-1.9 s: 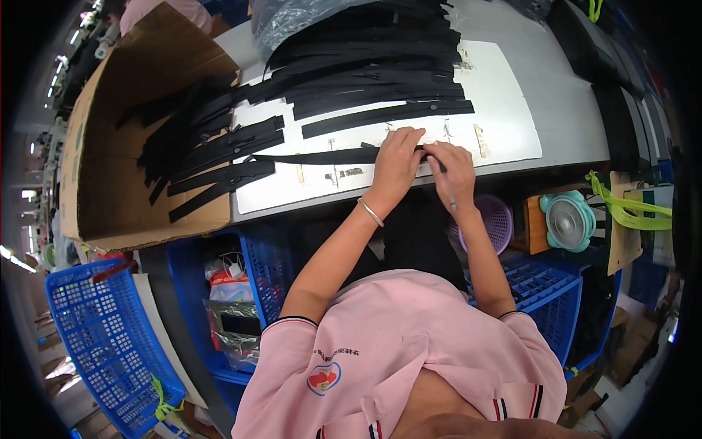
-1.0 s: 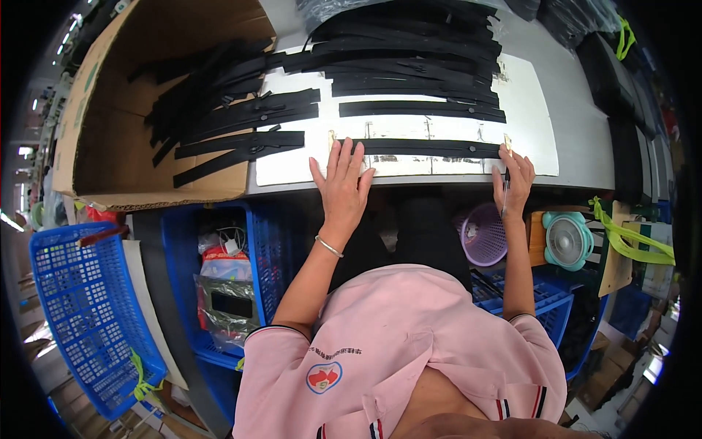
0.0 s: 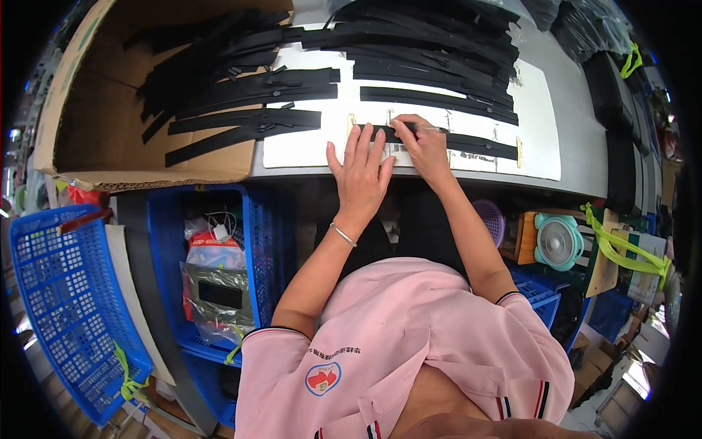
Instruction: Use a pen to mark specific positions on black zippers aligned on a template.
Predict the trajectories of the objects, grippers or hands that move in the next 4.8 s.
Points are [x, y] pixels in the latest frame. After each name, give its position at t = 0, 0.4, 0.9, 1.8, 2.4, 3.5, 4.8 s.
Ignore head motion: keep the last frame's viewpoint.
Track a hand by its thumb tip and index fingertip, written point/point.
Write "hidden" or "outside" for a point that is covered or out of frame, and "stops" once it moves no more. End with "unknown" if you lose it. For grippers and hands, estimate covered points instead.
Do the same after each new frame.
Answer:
pen: [422, 128] [420, 129] [480, 134] [468, 134] [464, 136] [508, 144] [529, 152]
black zipper: [439, 139] [439, 140] [434, 140] [437, 140] [437, 138] [436, 142] [441, 105]
left hand: [389, 160]/[381, 134] [388, 160]/[380, 134] [385, 161]/[379, 135] [437, 147]/[436, 141] [435, 147]/[434, 141] [481, 152]/[483, 147] [387, 128]/[396, 110]
right hand: [395, 125]/[394, 125] [394, 132]/[393, 138] [451, 126]/[445, 130] [450, 127]/[449, 133] [448, 138]/[448, 143] [494, 135]/[488, 141] [509, 139]/[500, 144]

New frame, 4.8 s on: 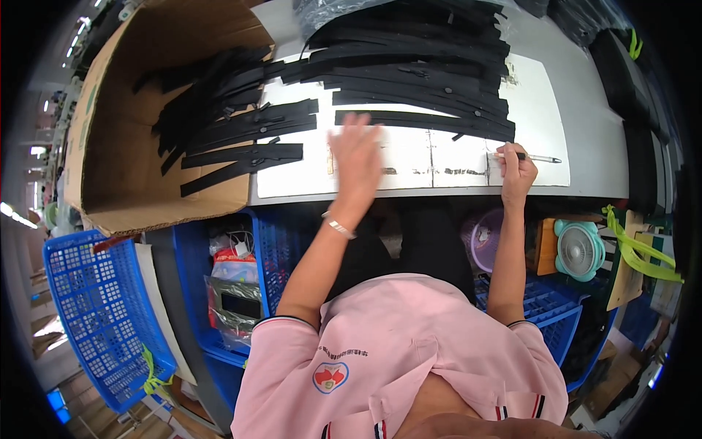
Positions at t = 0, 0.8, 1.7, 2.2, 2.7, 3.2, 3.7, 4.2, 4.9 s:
pen: [530, 157] [479, 196] [508, 206] [422, 151] [402, 145] [402, 148] [468, 146] [460, 148] [445, 147]
black zipper: [240, 154] [366, 152] [424, 156] stops
left hand: [372, 149]/[379, 130] [437, 175]/[437, 152] [376, 186]/[357, 154] [383, 184]/[364, 154] [385, 184]/[365, 154] [385, 184]/[365, 154] [383, 185]/[362, 154] [429, 194]/[421, 159] [414, 189]/[411, 160]
right hand: [506, 146]/[498, 152] [470, 161]/[475, 150] [508, 177]/[513, 161] [389, 148]/[387, 148] [377, 145]/[378, 145] [379, 152]/[380, 156] [443, 140]/[441, 146] [439, 141]/[437, 147] [429, 150]/[428, 155]

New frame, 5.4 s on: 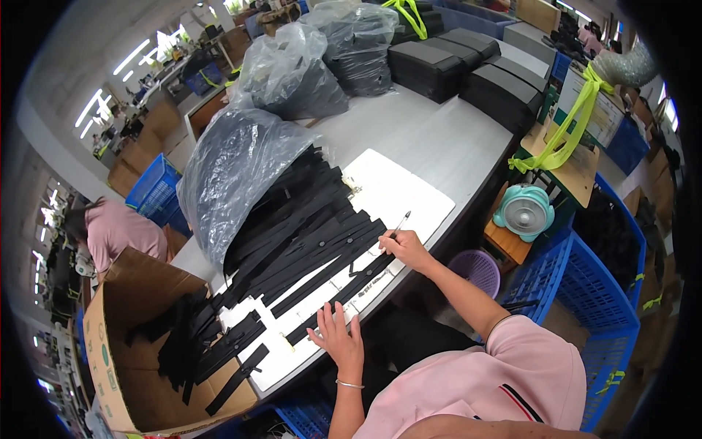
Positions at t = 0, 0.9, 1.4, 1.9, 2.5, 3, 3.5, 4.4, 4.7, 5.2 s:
pen: [396, 232] [395, 239] [395, 242] [393, 243] [412, 230] [411, 230] [410, 240] [407, 270] stops
black zipper: [343, 296] [345, 297] [345, 296] [343, 298] [330, 267] [329, 273] stops
black zipper: [237, 379] [237, 379] [237, 379] [237, 379] [237, 379] [234, 378] [292, 339] [340, 297] [338, 298] [331, 304]
left hand: [354, 319]/[338, 305] [377, 273]/[375, 269] [378, 271]/[376, 267] [377, 273]/[375, 267] [365, 257]/[353, 243] [265, 359]/[255, 353] [330, 300]/[325, 298] [344, 316]/[330, 304] [335, 330]/[311, 321] [335, 333]/[312, 325]
right hand: [380, 238]/[381, 249] [379, 247]/[380, 253] [377, 249]/[381, 254] [380, 255]/[383, 259] [392, 237]/[392, 246] [391, 238]/[391, 245] [386, 240]/[382, 235] [397, 270]/[398, 249] [398, 271]/[397, 249] [390, 259]/[382, 253]

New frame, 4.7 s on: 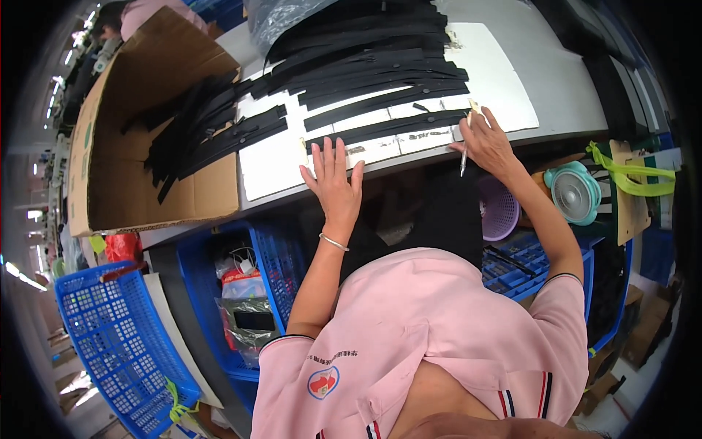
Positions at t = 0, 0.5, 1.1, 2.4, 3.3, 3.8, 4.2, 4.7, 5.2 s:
pen: [465, 148] [470, 149] [369, 124] [421, 113] [422, 116] [430, 117] [476, 105] [465, 109] [462, 109]
left hand: [360, 164]/[340, 142] [358, 167]/[339, 147] [362, 167]/[337, 145] [362, 169]/[334, 147] [389, 141]/[384, 133] [387, 142]/[383, 134] [397, 139]/[394, 129] [436, 128]/[436, 120] [435, 127]/[435, 118]
right hand: [453, 143]/[466, 122] [457, 125]/[454, 113] [344, 128]/[345, 127] [392, 115]/[394, 122] [396, 117]/[399, 125] [405, 120]/[404, 127] [454, 101]/[451, 111] [446, 105]/[445, 112] [444, 110]/[445, 119]

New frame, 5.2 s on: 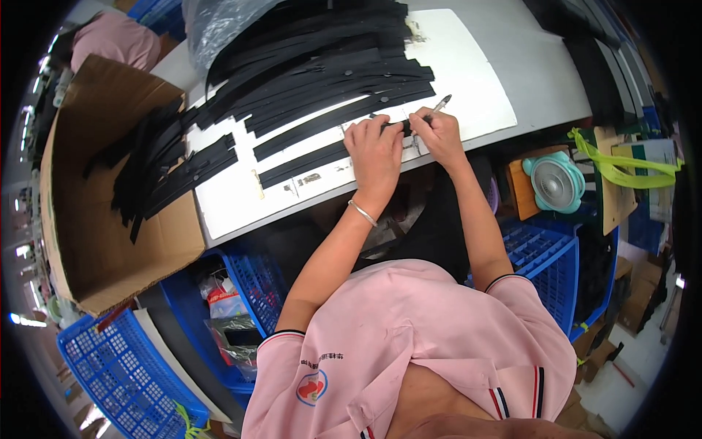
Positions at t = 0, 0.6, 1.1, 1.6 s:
pen: [431, 113] [461, 113] [464, 110] [421, 116]
left hand: [401, 137]/[400, 128] [388, 143]/[387, 132] unknown
right hand: [411, 117]/[413, 124] [435, 107]/[428, 115] [437, 98]/[429, 104] [394, 123]/[409, 95]

